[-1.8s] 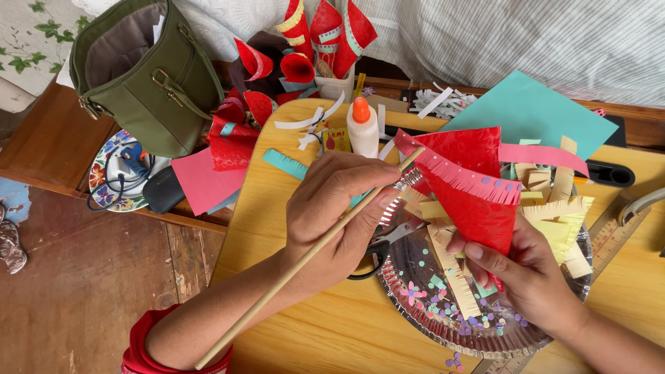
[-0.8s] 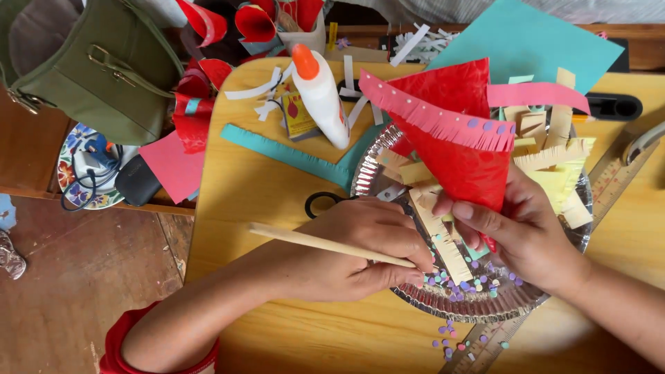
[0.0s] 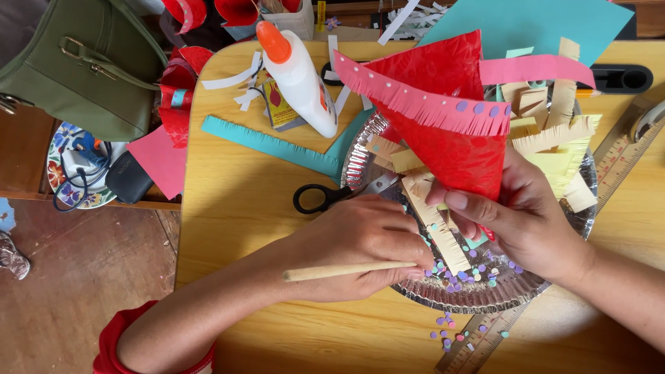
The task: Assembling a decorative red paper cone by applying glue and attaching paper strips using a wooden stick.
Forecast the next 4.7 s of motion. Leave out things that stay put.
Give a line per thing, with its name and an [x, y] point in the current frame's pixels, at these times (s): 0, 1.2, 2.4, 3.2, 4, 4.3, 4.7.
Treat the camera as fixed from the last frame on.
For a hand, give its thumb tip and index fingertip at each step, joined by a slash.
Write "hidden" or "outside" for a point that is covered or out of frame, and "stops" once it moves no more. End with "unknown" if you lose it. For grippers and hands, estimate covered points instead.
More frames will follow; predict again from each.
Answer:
red paper cone with pink fringe: [447, 116] [444, 117] [441, 121] [438, 128] [438, 128] [438, 126] [439, 122]
wooden stick: [351, 269] [355, 282] [296, 262] [307, 259] [314, 259] [314, 261] [313, 274]
left hand: [427, 272]/[423, 271] [440, 283]/[435, 281] [372, 195]/[376, 174] [362, 194]/[383, 172] [366, 185]/[386, 176] [362, 187]/[387, 184] [361, 202]/[395, 199]
right hand: [453, 199]/[447, 184] [450, 200]/[446, 184] [446, 197]/[445, 178] [442, 202]/[438, 172] [443, 202]/[438, 170] [443, 200]/[438, 168] [446, 199]/[440, 174]

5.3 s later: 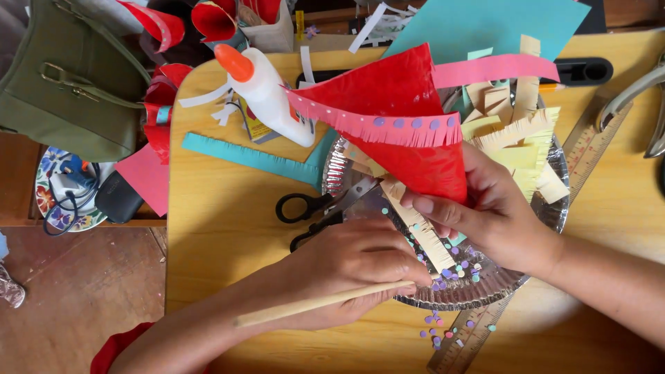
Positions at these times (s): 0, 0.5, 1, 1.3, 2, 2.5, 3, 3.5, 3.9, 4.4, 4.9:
wooden stick: [327, 300] [354, 304] [256, 298] [239, 280] [251, 277] [254, 275] [248, 277] [246, 280] [258, 280] [352, 250] [357, 257]
left hand: [415, 287]/[430, 280] [424, 277]/[430, 281] [366, 247]/[384, 229] [306, 202]/[311, 187] [302, 197]/[319, 178] [308, 190]/[319, 176] [305, 187]/[313, 178] [303, 198]/[312, 184] [382, 260]/[394, 256] [423, 281]/[423, 279] [424, 281]/[423, 276]
right hand: [417, 206]/[414, 182] [418, 206]/[414, 186] [421, 204]/[416, 177] [422, 197]/[419, 175] [424, 198]/[419, 169] [424, 200]/[419, 170] [425, 200]/[421, 168] [424, 198]/[419, 168] [422, 199]/[421, 176] [414, 206]/[410, 176] [414, 205]/[412, 179]

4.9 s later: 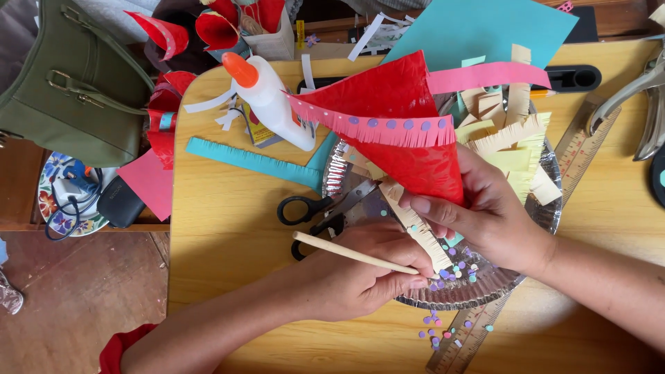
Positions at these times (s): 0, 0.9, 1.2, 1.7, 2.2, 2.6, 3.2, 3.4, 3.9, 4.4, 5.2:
red paper cone with pink fringe: [400, 126] [482, 71] [495, 47] [487, 47] [486, 45] [469, 78] [455, 102] [454, 101] [451, 102] [452, 105] [477, 81]
wooden stick: [359, 256] [297, 72] [440, 165] [458, 188] [387, 127] [216, 24] outside outside outside outside outside
left hand: [424, 278]/[422, 274] [444, 175]/[440, 172] [477, 241]/[465, 242] [473, 245]/[460, 241] [466, 214]/[460, 216] [408, 121]/[412, 132] outside outside/[372, 9] [384, 8]/[377, 13] [389, 6]/[377, 15] [437, 67]/[435, 74]
right hand: [414, 205]/[411, 180] [476, 148]/[458, 155] [475, 136]/[472, 125] [470, 138]/[475, 126] [473, 135]/[474, 123] [461, 158]/[462, 151] [454, 164]/[451, 166] [452, 165]/[452, 165] [449, 167]/[450, 169] [450, 168]/[453, 169] [467, 152]/[466, 151]

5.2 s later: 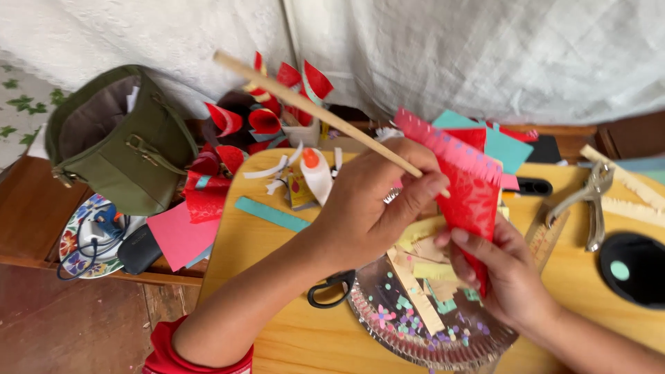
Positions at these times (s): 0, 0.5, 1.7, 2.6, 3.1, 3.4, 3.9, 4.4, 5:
red paper cone with pink fringe: [463, 185] [483, 159] [475, 160] [451, 187] stops
wooden stick: [332, 123] [471, 255] [393, 168] [301, 160] [313, 171] [316, 173] [310, 168] [307, 167] [316, 182]
left hand: [437, 179]/[436, 181] [505, 315]/[491, 310] [479, 233]/[479, 239] [395, 141]/[397, 134] [396, 143]/[398, 135] [397, 144]/[397, 137] [395, 141]/[396, 137] [395, 141]/[393, 137] [399, 148]/[396, 140]
right hand: [458, 234]/[457, 233] [470, 214]/[476, 215] [470, 218]/[470, 201] [449, 234]/[450, 234] stops

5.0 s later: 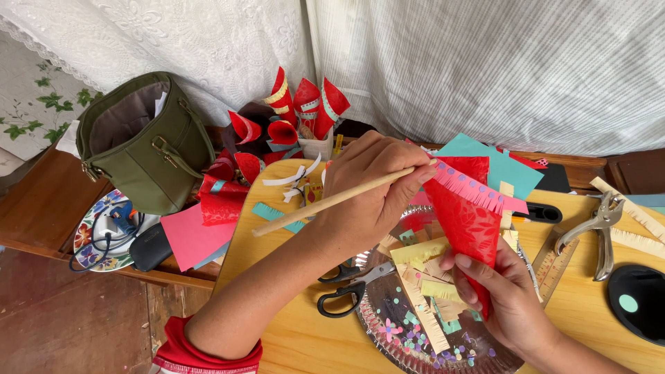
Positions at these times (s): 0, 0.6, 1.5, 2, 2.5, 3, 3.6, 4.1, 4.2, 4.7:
wooden stick: [345, 196] [346, 204] [349, 215] [348, 216] [343, 201] [348, 205] [349, 209] [340, 188] [343, 190] [347, 195]
left hand: [427, 170]/[424, 162] [430, 172]/[424, 165] [416, 171]/[421, 165] [407, 174]/[417, 168] [413, 172]/[414, 169] [415, 173]/[413, 171] [419, 175]/[420, 173] [413, 167]/[413, 168] stops

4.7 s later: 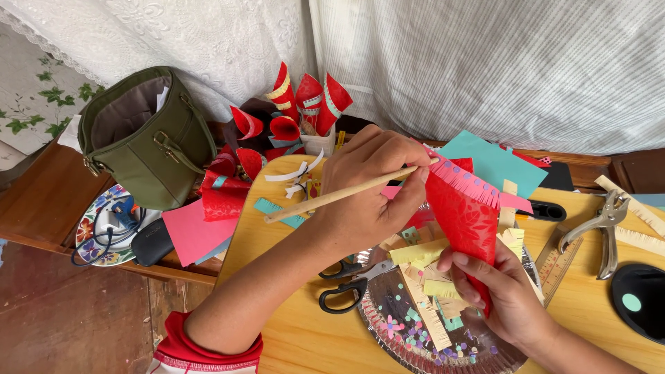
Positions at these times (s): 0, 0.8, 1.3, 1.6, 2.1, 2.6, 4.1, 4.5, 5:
red paper cone with pink fringe: [463, 209] [495, 184] [495, 188] [496, 185] [483, 191] [469, 206] stops
wooden stick: [350, 191] [453, 282] [458, 331] [448, 291] [310, 184] [322, 185] [341, 209] [335, 206] [313, 179]
left hand: [420, 165]/[419, 166] [492, 334]/[489, 333] [499, 348]/[499, 350] [504, 332]/[503, 329] [451, 194]/[454, 179] [415, 155]/[417, 146] [411, 153]/[418, 157] [411, 159]/[420, 156] [408, 163]/[418, 157]
right hand: [459, 257]/[460, 264] [481, 241]/[473, 244] [479, 242]/[481, 239] [481, 240]/[482, 241] [473, 245]/[476, 248] [464, 254]/[450, 264] [469, 258]/[458, 265] [469, 255]/[454, 266] [471, 252]/[453, 264]

